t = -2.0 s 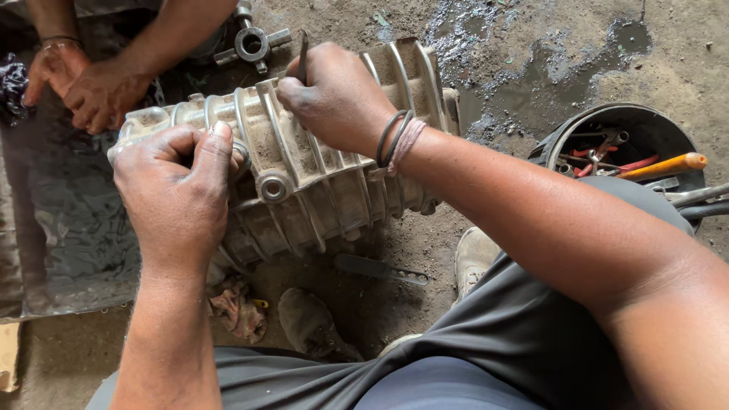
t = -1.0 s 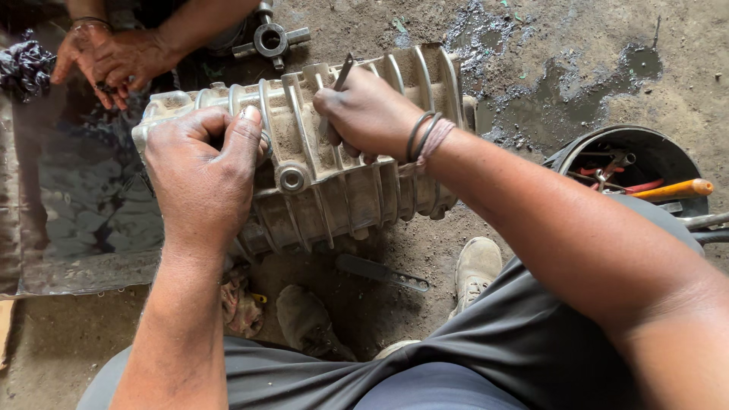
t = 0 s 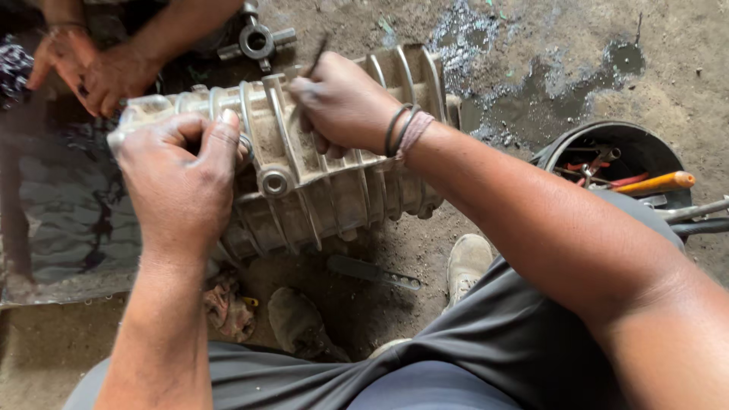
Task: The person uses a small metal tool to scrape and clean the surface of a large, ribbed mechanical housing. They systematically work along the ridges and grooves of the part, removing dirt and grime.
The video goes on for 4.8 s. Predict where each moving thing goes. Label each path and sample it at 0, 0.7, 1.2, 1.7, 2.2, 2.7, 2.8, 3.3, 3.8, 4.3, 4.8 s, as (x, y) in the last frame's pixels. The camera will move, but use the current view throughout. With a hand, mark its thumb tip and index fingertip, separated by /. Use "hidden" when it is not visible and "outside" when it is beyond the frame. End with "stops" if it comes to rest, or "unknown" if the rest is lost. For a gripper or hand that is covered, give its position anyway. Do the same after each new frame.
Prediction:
thin dark metal scraper blade: (312, 66) (307, 67) (306, 116) (321, 127) (331, 171) (346, 176) (348, 179) (355, 195) (350, 185) (321, 171) (336, 148)
left hand: (230, 111)/(230, 139) (236, 114)/(233, 142) (239, 116)/(239, 139) (241, 122)/(233, 149) (246, 131)/(242, 152) (260, 147)/(241, 176) (257, 143)/(243, 167) (260, 146)/(247, 175) (261, 144)/(249, 171) (258, 141)/(259, 167) (260, 140)/(256, 166)
right hand: (294, 81)/(306, 120) (299, 78)/(323, 109) (300, 128)/(329, 146) (304, 147)/(326, 168) (324, 171)/(335, 182) (327, 170)/(339, 174) (329, 182)/(342, 185) (326, 192)/(341, 204) (333, 187)/(355, 188) (320, 188)/(308, 178) (327, 157)/(338, 159)

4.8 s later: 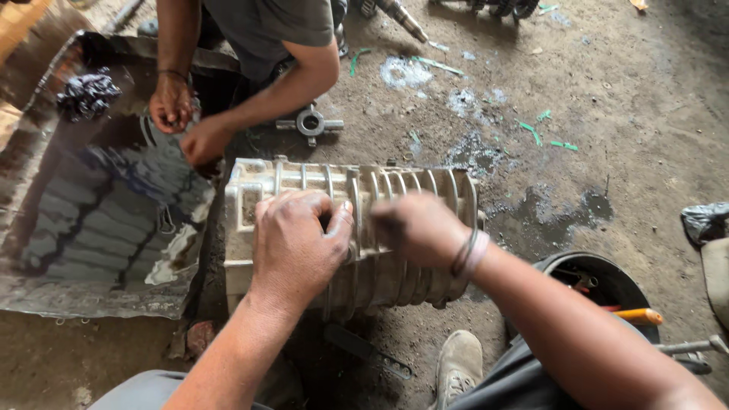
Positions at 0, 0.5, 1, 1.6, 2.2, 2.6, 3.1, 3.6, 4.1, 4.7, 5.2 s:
thin dark metal scraper blade: (387, 222) (387, 203) (392, 209) (388, 210) (397, 201) (380, 204) (382, 220) (387, 243) (389, 204) (388, 186) (401, 230)
left hand: (347, 207)/(333, 227) (347, 206)/(333, 224) (350, 206)/(334, 225) (346, 204)/(334, 227) (346, 205)/(336, 228) (351, 206)/(341, 226) (351, 201)/(339, 221) (351, 197)/(343, 216) (348, 191)/(343, 210) (342, 192)/(344, 213) (347, 195)/(346, 220)
right hand: (378, 228)/(386, 232) (375, 218)/(381, 225) (370, 224)/(376, 229) (372, 216)/(369, 222) (374, 207)/(377, 202) (379, 209)/(386, 214) (381, 239)/(385, 242) (380, 238)/(385, 238) (377, 213)/(378, 211) (380, 201)/(386, 205) (387, 227)/(399, 226)

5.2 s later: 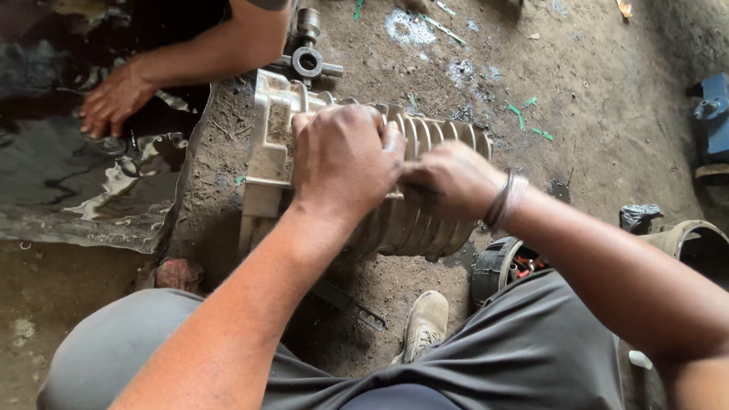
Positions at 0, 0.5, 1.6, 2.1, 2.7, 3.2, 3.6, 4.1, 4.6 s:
thin dark metal scraper blade: (417, 184) (415, 177) (418, 204) (423, 150) (421, 101) (426, 104) (458, 103) (424, 180) (438, 149)
left hand: (387, 129)/(378, 156) (386, 118)/(379, 143) (377, 113)/(377, 144) (378, 115)/(379, 141) (372, 115)/(370, 150) (385, 121)/(375, 149) (388, 121)/(370, 148) (395, 117)/(377, 140) (394, 123)/(378, 140)
right hand: (403, 179)/(415, 181) (406, 174)/(418, 179) (399, 184)/(400, 185) (413, 163)/(428, 165) (399, 118)/(407, 120) (403, 115)/(401, 123) (424, 113)/(433, 132) (421, 180)/(428, 192) (429, 147)/(437, 154)

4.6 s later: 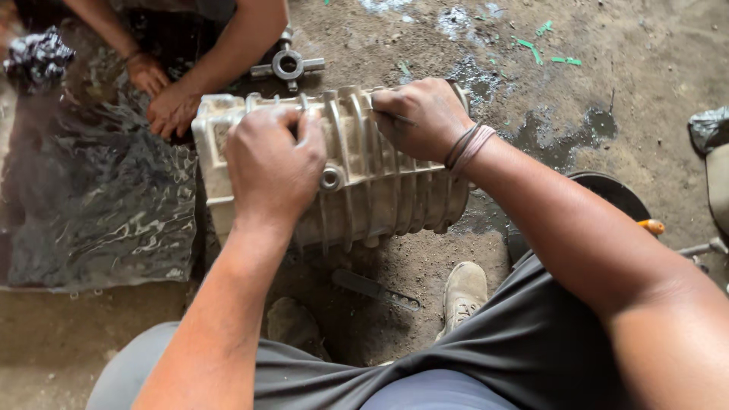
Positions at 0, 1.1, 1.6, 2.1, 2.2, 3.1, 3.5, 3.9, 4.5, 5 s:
thin dark metal scraper blade: (387, 116) (396, 160) (381, 158) (371, 124) (374, 115) (386, 120) (386, 125) (384, 108) (372, 127) (390, 119)
left hand: (310, 113)/(306, 135) (299, 121)/(297, 143) (303, 115)/(297, 135) (303, 105)/(298, 122) (303, 106)/(302, 124) (304, 109)/(303, 129) (302, 103)/(303, 124) (304, 106)/(304, 125) (307, 103)/(306, 123) (295, 106)/(300, 122)
right hand: (377, 118)/(390, 122) (375, 171)/(394, 171) (373, 145)/(378, 163) (360, 137)/(369, 146) (362, 140)/(375, 156) (374, 153)/(368, 154) (369, 135)/(394, 152) (365, 122)/(368, 155) (370, 140)/(391, 161) (368, 138)/(379, 160)

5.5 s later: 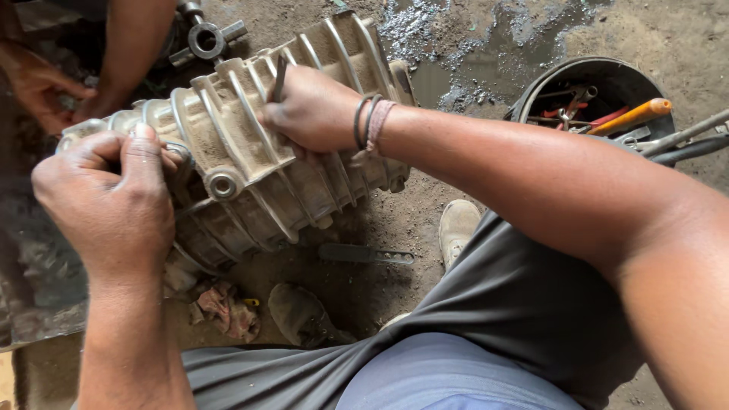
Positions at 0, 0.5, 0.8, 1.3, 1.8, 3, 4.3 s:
thin dark metal scraper blade: (278, 84) (282, 90) (281, 81) (258, 50) (246, 49) (299, 57) (306, 121)
left hand: (140, 127)/(162, 145) (144, 134)/(166, 148) (148, 134)/(166, 148) (151, 137)/(165, 151) (152, 137)/(157, 161) (151, 143)/(166, 169) (150, 143)/(175, 176)
right hand: (265, 112)/(284, 142) (270, 113)/(291, 143) (276, 108)/(301, 120) (255, 67)/(276, 96) (230, 59)/(267, 83) (273, 75)/(288, 92) (291, 120)/(319, 128)

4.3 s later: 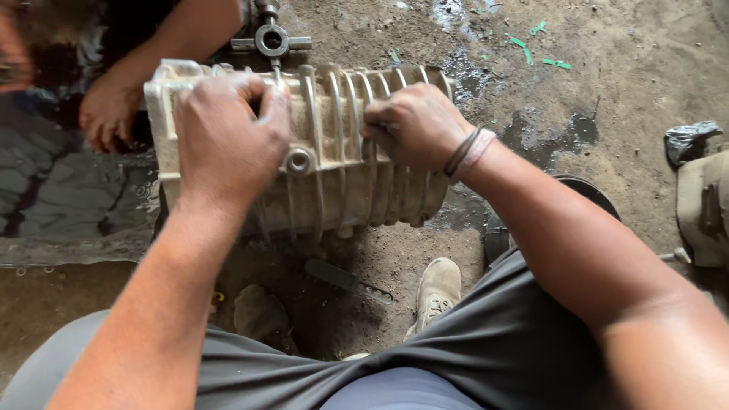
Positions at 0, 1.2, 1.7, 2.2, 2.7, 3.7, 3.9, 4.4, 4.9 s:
thin dark metal scraper blade: (382, 126) (396, 111) (450, 43) (426, 57) (431, 70) (415, 96) (419, 112) (414, 72) (410, 65)
left hand: (276, 87)/(277, 123) (285, 82)/(276, 109) (290, 84)/(283, 108) (289, 87)/(274, 115) (277, 78)/(272, 101) (259, 70)/(274, 103) (253, 77)/(271, 109) (241, 82)/(252, 86) (242, 76)/(248, 82)
right hand: (370, 121)/(389, 136) (389, 111)/(399, 130) (418, 53)/(419, 66) (413, 52)/(426, 73) (405, 79)/(407, 81) (392, 84)/(411, 107) (389, 111)/(411, 119) (386, 94)/(389, 93) (386, 78)/(408, 94)

